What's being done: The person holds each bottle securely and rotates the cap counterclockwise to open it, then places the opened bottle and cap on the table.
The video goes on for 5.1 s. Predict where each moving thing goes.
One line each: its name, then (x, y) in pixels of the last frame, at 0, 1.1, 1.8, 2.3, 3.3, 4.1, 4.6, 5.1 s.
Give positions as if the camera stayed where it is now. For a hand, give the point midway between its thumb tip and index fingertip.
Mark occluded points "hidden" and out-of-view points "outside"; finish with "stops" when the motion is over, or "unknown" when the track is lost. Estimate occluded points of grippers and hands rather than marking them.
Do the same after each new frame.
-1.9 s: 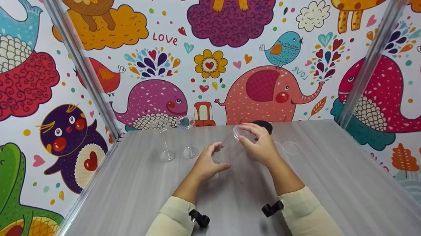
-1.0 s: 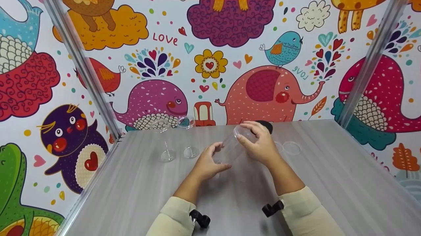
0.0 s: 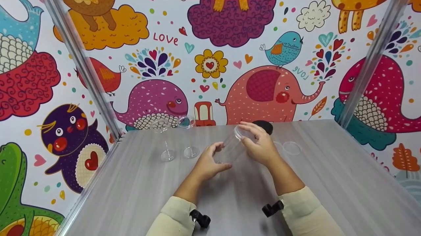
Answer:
slim clear plastic bottle: (231, 147) (231, 146) (231, 146) (231, 147) (226, 144) (218, 141) (216, 137) (215, 136)
clear plastic cap: (245, 133) (245, 133) (245, 133) (245, 134) (250, 130) (280, 126) (304, 129) (312, 137)
left hand: (228, 157) (229, 157) (229, 157) (229, 157) (224, 154) (218, 147) (215, 143) (214, 144)
right hand: (239, 135) (239, 133) (240, 133) (239, 133) (247, 131) (278, 127) (303, 125) (313, 136)

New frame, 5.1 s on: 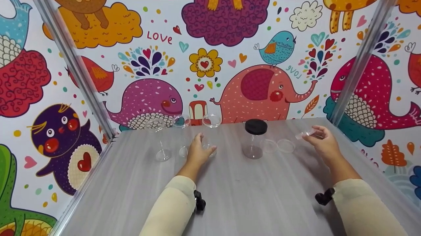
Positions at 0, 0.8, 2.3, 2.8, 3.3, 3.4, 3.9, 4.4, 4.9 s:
clear plastic cap: (305, 134) (304, 147) hidden (304, 149) stops
wide clear plastic jar: (253, 144) (253, 144) (253, 144) (254, 143) (250, 144) (248, 144) (237, 149) (225, 152) (220, 152)
black screw lid: (256, 127) (256, 127) (256, 127) (257, 127) (255, 127) (253, 127) (244, 129) (231, 132) (224, 133)
left hand: (209, 143) (207, 145) (203, 149) (205, 150) (209, 152) (210, 152) (214, 153) (218, 152) (218, 151)
right hand: (306, 133) (306, 151) (273, 130) (260, 129) (255, 130) (254, 130) (244, 131) (232, 135) (225, 136)

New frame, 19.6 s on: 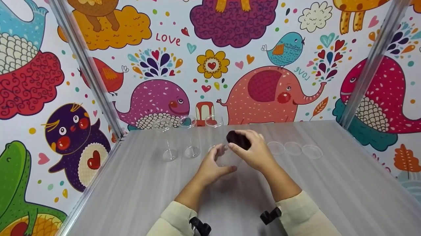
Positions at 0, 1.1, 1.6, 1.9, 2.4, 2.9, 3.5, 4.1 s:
wide clear plastic jar: (229, 157) (229, 158) (233, 152) (238, 148) (239, 145) (240, 142) (241, 138) (241, 137)
black screw lid: (239, 140) (250, 137) (272, 145) (288, 151) (303, 154) (307, 162) stops
left hand: (230, 158) (228, 158) (233, 154) (236, 151) (237, 149) (238, 147) (236, 146) (234, 146)
right hand: (232, 141) (245, 137) (271, 144) (288, 149) (303, 154) (307, 164) (308, 170) (307, 168)

